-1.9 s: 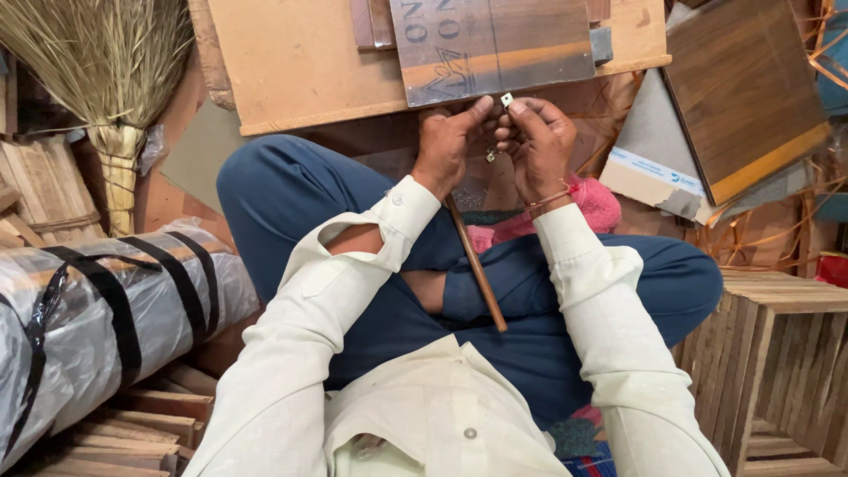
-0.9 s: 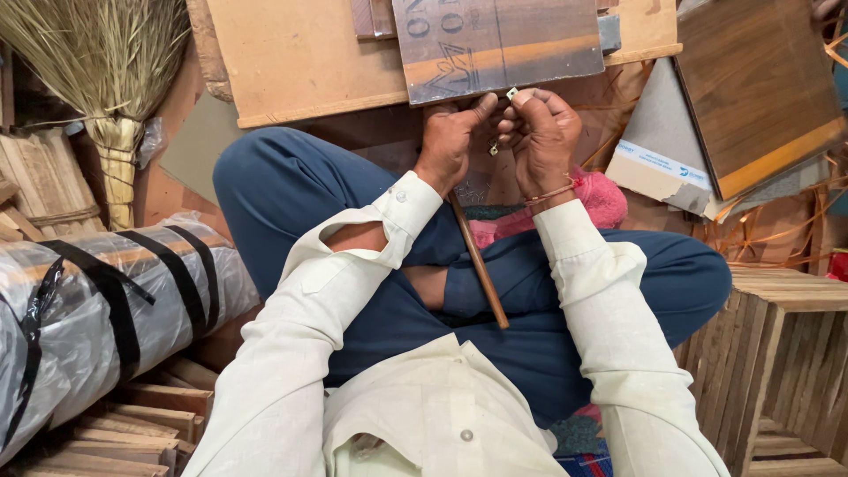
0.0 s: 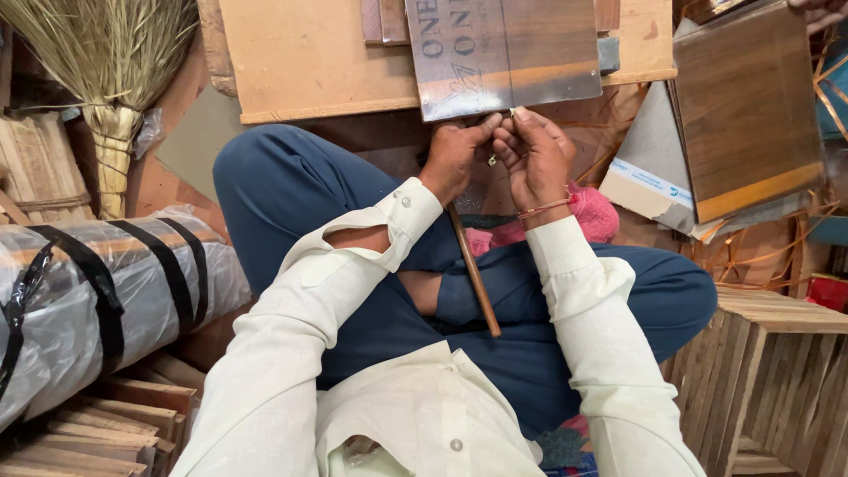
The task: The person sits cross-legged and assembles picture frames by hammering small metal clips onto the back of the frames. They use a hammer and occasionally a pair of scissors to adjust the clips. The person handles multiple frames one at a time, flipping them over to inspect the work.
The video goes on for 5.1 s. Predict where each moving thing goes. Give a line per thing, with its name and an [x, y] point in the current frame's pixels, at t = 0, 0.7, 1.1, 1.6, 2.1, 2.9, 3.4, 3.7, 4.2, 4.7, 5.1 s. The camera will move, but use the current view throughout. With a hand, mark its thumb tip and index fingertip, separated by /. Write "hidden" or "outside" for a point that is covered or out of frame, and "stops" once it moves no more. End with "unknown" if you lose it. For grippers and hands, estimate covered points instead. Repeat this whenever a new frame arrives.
picture frame with lettered, orange-striped backing: [504, 50] [511, 65] [509, 63] [509, 53] outside outside outside outside outside outside [505, 7]
wooden-handled hammer: [469, 258] [469, 258] [469, 258] [469, 258] [469, 258] [469, 258] [469, 258] [457, 247] [460, 219] [553, 163] [538, 140]
small metal hanging clip: [513, 111] [522, 118] [524, 116] [498, 78] stops
left hand: [494, 118]/[499, 117] [491, 124]/[499, 125] [492, 123]/[499, 124] [471, 78]/[497, 85] [409, 50]/[406, 57] [495, 152]/[495, 139] [479, 125]/[493, 121] [481, 49]/[487, 49] [498, 42]/[499, 41] [498, 49]/[503, 53] [492, 50]/[501, 53]
right hand: [526, 114]/[518, 114] [524, 119]/[515, 119] [523, 117]/[514, 118] [533, 138]/[530, 136] [458, 194]/[457, 184] [511, 139]/[518, 129] [494, 161]/[497, 155] [454, 227]/[464, 207] [473, 222]/[464, 220] [530, 232]/[527, 218] [532, 218]/[540, 199]

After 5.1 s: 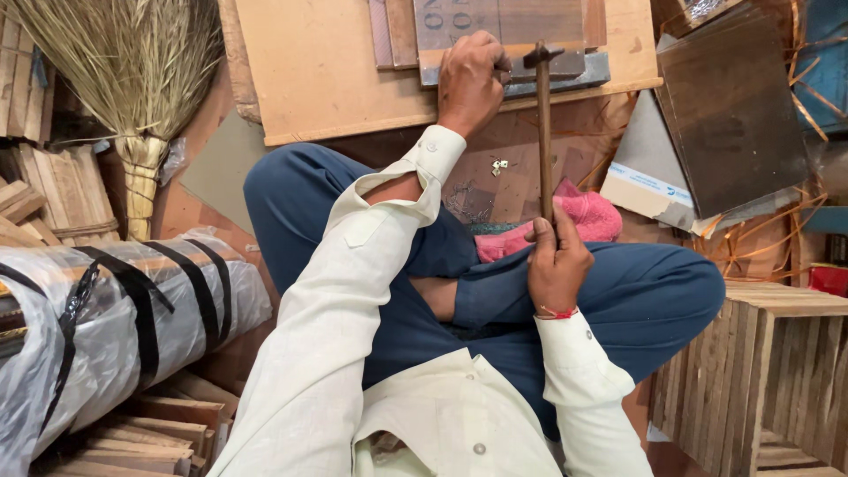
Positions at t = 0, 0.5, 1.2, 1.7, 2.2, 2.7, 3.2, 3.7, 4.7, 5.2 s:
picture frame with lettered, orange-striped backing: [506, 29] [507, 29] [501, 29] [500, 45] [497, 41] [495, 30] [495, 34] outside [484, 50] [468, 76]
wooden-handled hammer: [545, 143] [535, 149] [539, 150] [593, 123] [547, 127] [530, 147] [528, 184] [477, 247] stops
left hand: [493, 69]/[502, 71] [496, 65]/[500, 69] [472, 63]/[453, 62] [470, 68]/[449, 71] [471, 68]/[451, 71] [473, 68]/[451, 71] [471, 64]/[452, 70] [514, 89]/[512, 90] unknown
right hand: [541, 220]/[546, 203] [540, 215]/[543, 201] [539, 211]/[541, 201] [556, 210]/[567, 189] [547, 209]/[556, 190] [544, 211]/[549, 199] [526, 242]/[516, 240] [561, 165]/[539, 156] [560, 164]/[559, 157] [470, 212]/[470, 204]

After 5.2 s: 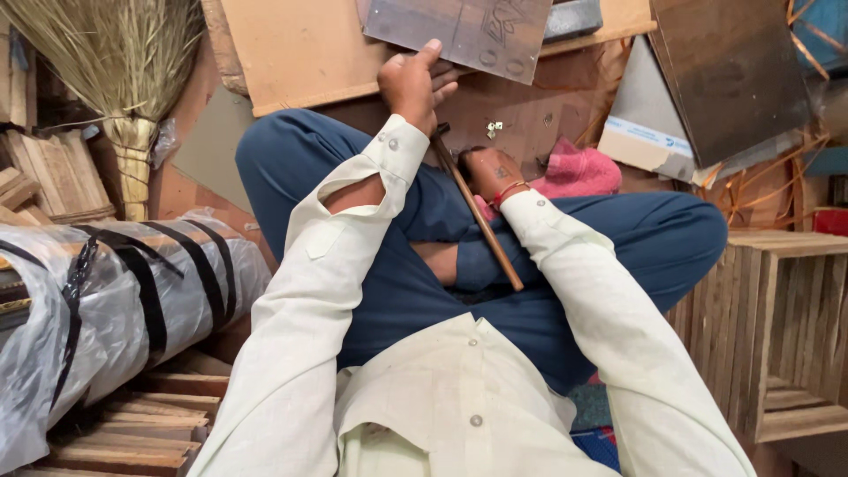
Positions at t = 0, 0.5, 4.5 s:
picture frame with lettered, orange-striped backing: [457, 27] [481, 4] hidden
wooden-handled hammer: [474, 209] [474, 209] [554, 98]
left hand: [437, 44]/[438, 56] [457, 31]/[463, 35] unknown
right hand: [468, 178]/[467, 170] [485, 148]/[478, 142] [553, 170]/[546, 162]

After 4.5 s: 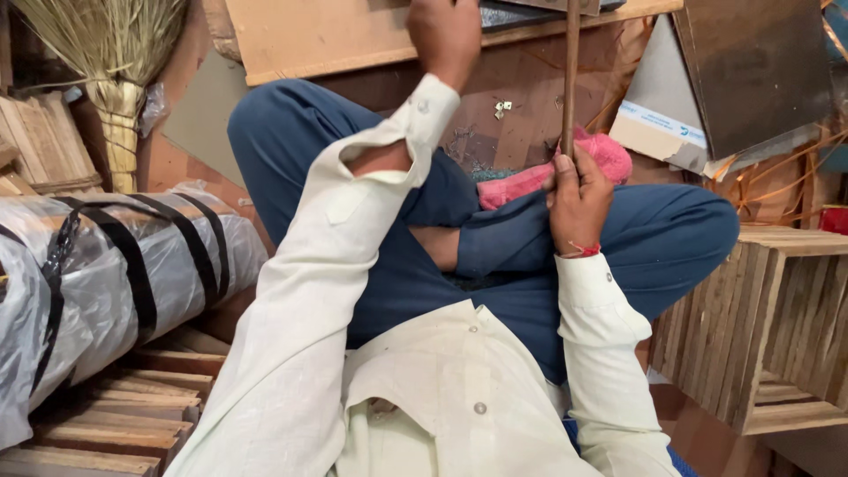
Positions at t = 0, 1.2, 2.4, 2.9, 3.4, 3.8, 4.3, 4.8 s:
picture frame with lettered, orange-striped backing: hidden [544, 12] outside outside [464, 10] hidden hidden hidden
wooden-handled hammer: [571, 80] [598, 61] [481, 196] [446, 251] stops
right hand: [561, 156]/[555, 146] [577, 151]/[584, 126] [495, 208]/[481, 203] [700, 100]/[672, 79] [609, 133]/[631, 101] outside unknown

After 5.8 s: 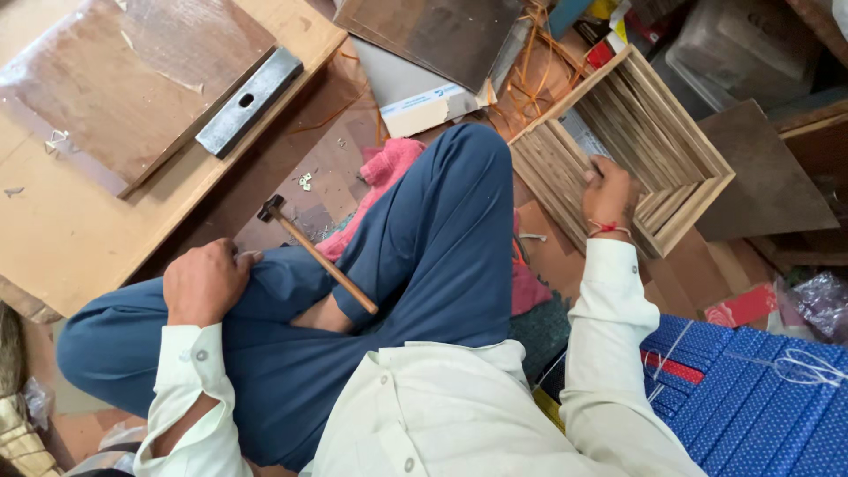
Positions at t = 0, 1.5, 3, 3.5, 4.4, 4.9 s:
open wooden frame: [633, 148] [185, 92] [205, 74] [223, 147] [231, 144] [209, 148]
plain dark backing board: [437, 29] [441, 10] outside [185, 70] [179, 88] [152, 86]
left hand: [261, 253]/[231, 261] [145, 189]/[144, 193] [150, 176]/[146, 170] [146, 185]/[107, 159] [148, 190]/[123, 181] [114, 197]/[90, 186]
right hand: [590, 172]/[593, 157] [462, 51]/[482, 45] [421, 5]/[424, 5] [311, 65]/[318, 45] [307, 84]/[298, 74] [289, 93]/[277, 86]

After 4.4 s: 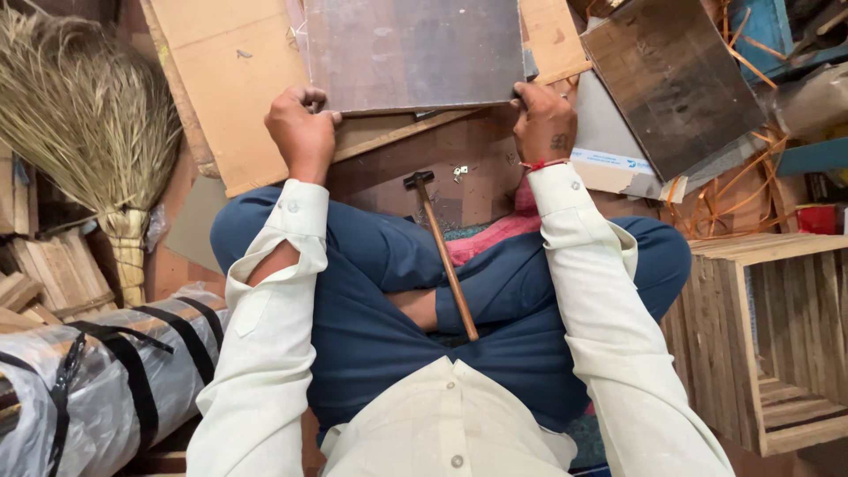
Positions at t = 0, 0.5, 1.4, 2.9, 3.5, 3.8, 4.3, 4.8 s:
wooden-handled hammer: [444, 256] [444, 256] [444, 256] [444, 256] [444, 256] [444, 256] [445, 266] [486, 279]
open wooden frame: [417, 111] [395, 103] [375, 98] hidden [386, 84] [372, 86] stops
plain dark backing board: [413, 46] [394, 33] [388, 30] hidden [393, 51] [385, 48] [387, 57] [387, 55]
left hand: [334, 116]/[321, 98] [304, 107]/[294, 88] [295, 100]/[283, 87] [467, 212]/[468, 211] [463, 119]/[471, 115] [479, 55]/[484, 53] [482, 69]/[486, 67] [480, 68]/[489, 70]
right hand: [520, 100]/[519, 87] [500, 99]/[494, 88] [485, 86]/[487, 78] [499, 83]/[506, 78] [497, 91]/[497, 66] [503, 88]/[499, 65] [426, 250]/[436, 243] [475, 238]/[480, 217]

